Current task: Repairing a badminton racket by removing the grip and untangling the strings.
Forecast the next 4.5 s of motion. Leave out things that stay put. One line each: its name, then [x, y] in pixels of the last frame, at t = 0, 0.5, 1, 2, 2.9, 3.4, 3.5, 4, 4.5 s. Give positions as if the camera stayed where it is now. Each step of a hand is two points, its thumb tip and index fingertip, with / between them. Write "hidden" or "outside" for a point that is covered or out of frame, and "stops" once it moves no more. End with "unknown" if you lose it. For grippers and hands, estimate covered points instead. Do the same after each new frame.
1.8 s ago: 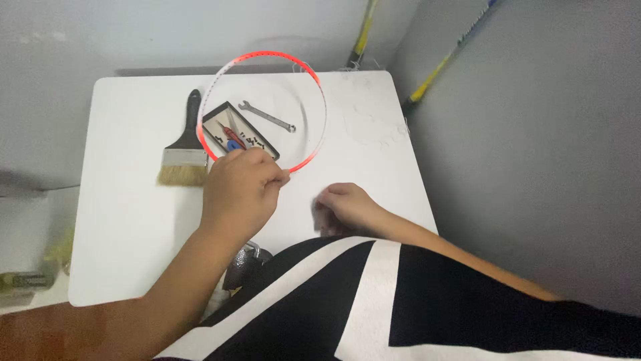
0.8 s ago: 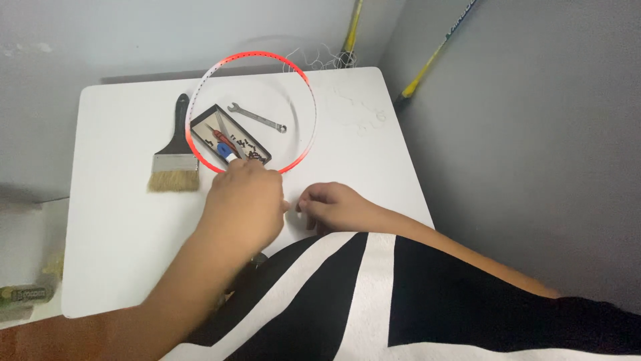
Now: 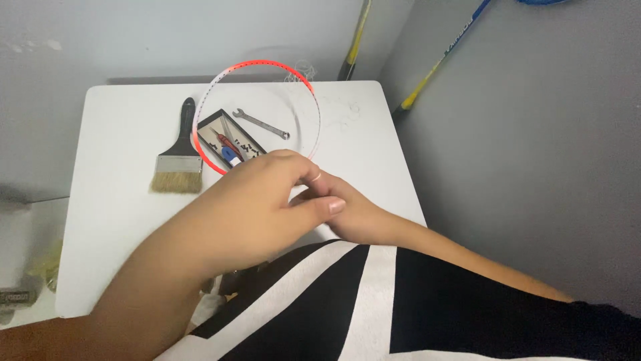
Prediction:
white racket string: [317, 178] [309, 205] [386, 95] [420, 98] [434, 91] [384, 130] [379, 131] [417, 129] [415, 105]
left hand: [334, 205]/[318, 191] [341, 166]/[336, 188] [309, 179]/[304, 190] [332, 164]/[333, 183] [323, 174]/[329, 174] [408, 173]/[425, 164] [376, 138]/[379, 114] [329, 167]/[326, 167] [321, 116]/[330, 115]
right hand: [298, 200]/[280, 189] [285, 213]/[284, 215] [423, 53]/[416, 81] [564, 18]/[519, 7] [595, 17]/[564, 73] [346, 166]/[335, 170] [396, 112]/[383, 127] [510, 68]/[495, 52] [439, 107]/[437, 154]

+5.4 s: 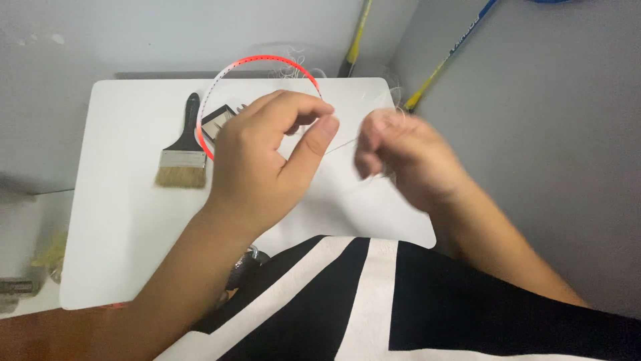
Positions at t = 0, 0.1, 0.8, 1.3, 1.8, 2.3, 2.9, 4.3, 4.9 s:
white racket string: [371, 135] [398, 100] [380, 158] [482, 93] [357, 172] [472, 74] [351, 185] [357, 156] [423, 118]
left hand: [331, 123]/[326, 122] [327, 140]/[323, 123] [352, 152]/[363, 156] [334, 184]/[332, 176] [358, 115]/[366, 112] [303, 171]/[317, 167] [327, 191]/[346, 176] [338, 120]/[332, 125] [334, 159]/[329, 173]
right hand: [375, 125]/[367, 150] [400, 103]/[400, 134] [343, 195]/[350, 180] [583, 25]/[566, 61] [335, 185]/[330, 192] [536, 35]/[511, 74] [324, 198]/[312, 191] [406, 177]/[399, 153] [541, 41]/[536, 83]

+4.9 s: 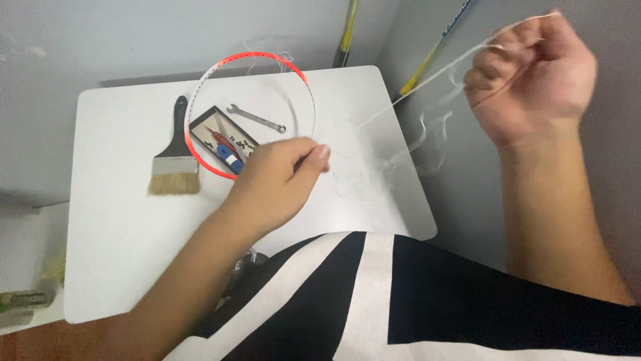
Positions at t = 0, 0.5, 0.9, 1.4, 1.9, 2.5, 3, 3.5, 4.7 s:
white racket string: [421, 105] [354, 170] [405, 95] [343, 159] [348, 119] [372, 149] [402, 114] [368, 147] [325, 160]
left hand: [329, 151]/[325, 165] [327, 72]/[330, 86] [313, 140]/[314, 144] [288, 63]/[296, 74] [333, 117]/[330, 134] [346, 192]/[345, 171] [298, 127]/[295, 126] [301, 59]/[295, 57] [296, 25]/[280, 19]
right hand: [544, 18]/[539, 63] [413, 99]/[412, 136] [565, 10]/[518, 35] [378, 87]/[386, 137] [378, 83]/[341, 81] outside/[518, 44] [403, 91]/[406, 83] [371, 120]/[377, 114] [339, 106]/[341, 115]

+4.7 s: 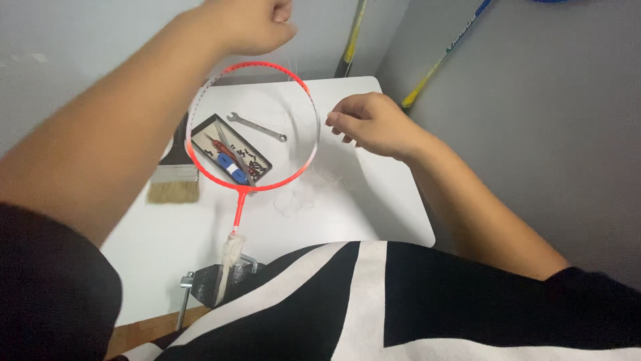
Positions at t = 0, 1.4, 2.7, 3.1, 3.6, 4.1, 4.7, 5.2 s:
white racket string: [316, 170] [298, 179] [317, 196] [406, 163] [311, 211] [390, 162] [379, 160] [349, 188]
left hand: [285, 36]/[269, 30] [308, 61]/[322, 74] [317, 77]/[319, 85] [414, 149]/[419, 155] [294, 71]/[323, 90] [382, 153]/[387, 169] [427, 227]/[423, 223] [335, 103]/[338, 126]
right hand: [330, 117]/[331, 126] [362, 95]/[368, 98] [370, 227]/[359, 238] [403, 98]/[367, 112] [423, 216]/[427, 228] [421, 95]/[425, 127] [386, 124]/[365, 152] [380, 230]/[408, 240]

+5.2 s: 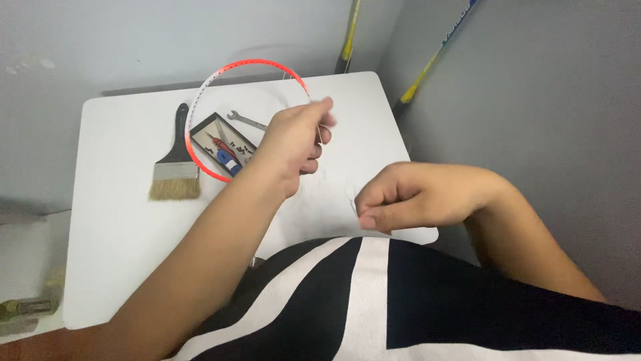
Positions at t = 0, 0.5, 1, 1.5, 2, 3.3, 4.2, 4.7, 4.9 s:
white racket string: [340, 186] [371, 170] [353, 190] [347, 217] [364, 150] [317, 200] [311, 205] [311, 205] [310, 189]
left hand: [326, 102]/[331, 125] [388, 190]/[380, 215] [372, 142]/[376, 157] [289, 88]/[327, 122] [377, 196]/[366, 215] [283, 186]/[270, 176] [217, 192]/[224, 194] [27, 127]/[63, 134] [143, 146]/[162, 150]
right hand: [369, 225]/[398, 235] [386, 123]/[381, 135] [350, 168]/[346, 192] [394, 205]/[397, 219] [388, 116]/[384, 129] [329, 184]/[338, 194] [332, 187]/[337, 197] [331, 188]/[335, 196] [328, 172]/[330, 183]

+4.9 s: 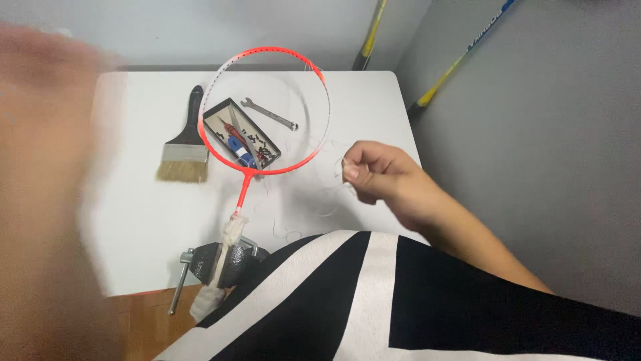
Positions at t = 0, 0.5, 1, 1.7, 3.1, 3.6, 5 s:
white racket string: [325, 186] [330, 169] [368, 157] [347, 182] [366, 167] [357, 161] [338, 190]
left hand: [160, 129]/[178, 134] [339, 78]/[343, 84] [363, 152]/[367, 157] [358, 115]/[359, 125] [360, 128]/[355, 157] [328, 177]/[321, 149] [276, 172]/[275, 165]
right hand: [346, 170]/[346, 181] [346, 209]/[344, 215] [393, 115]/[393, 131] [336, 171]/[324, 193] [376, 122]/[356, 145] [392, 120]/[391, 135] [364, 155]/[369, 170]

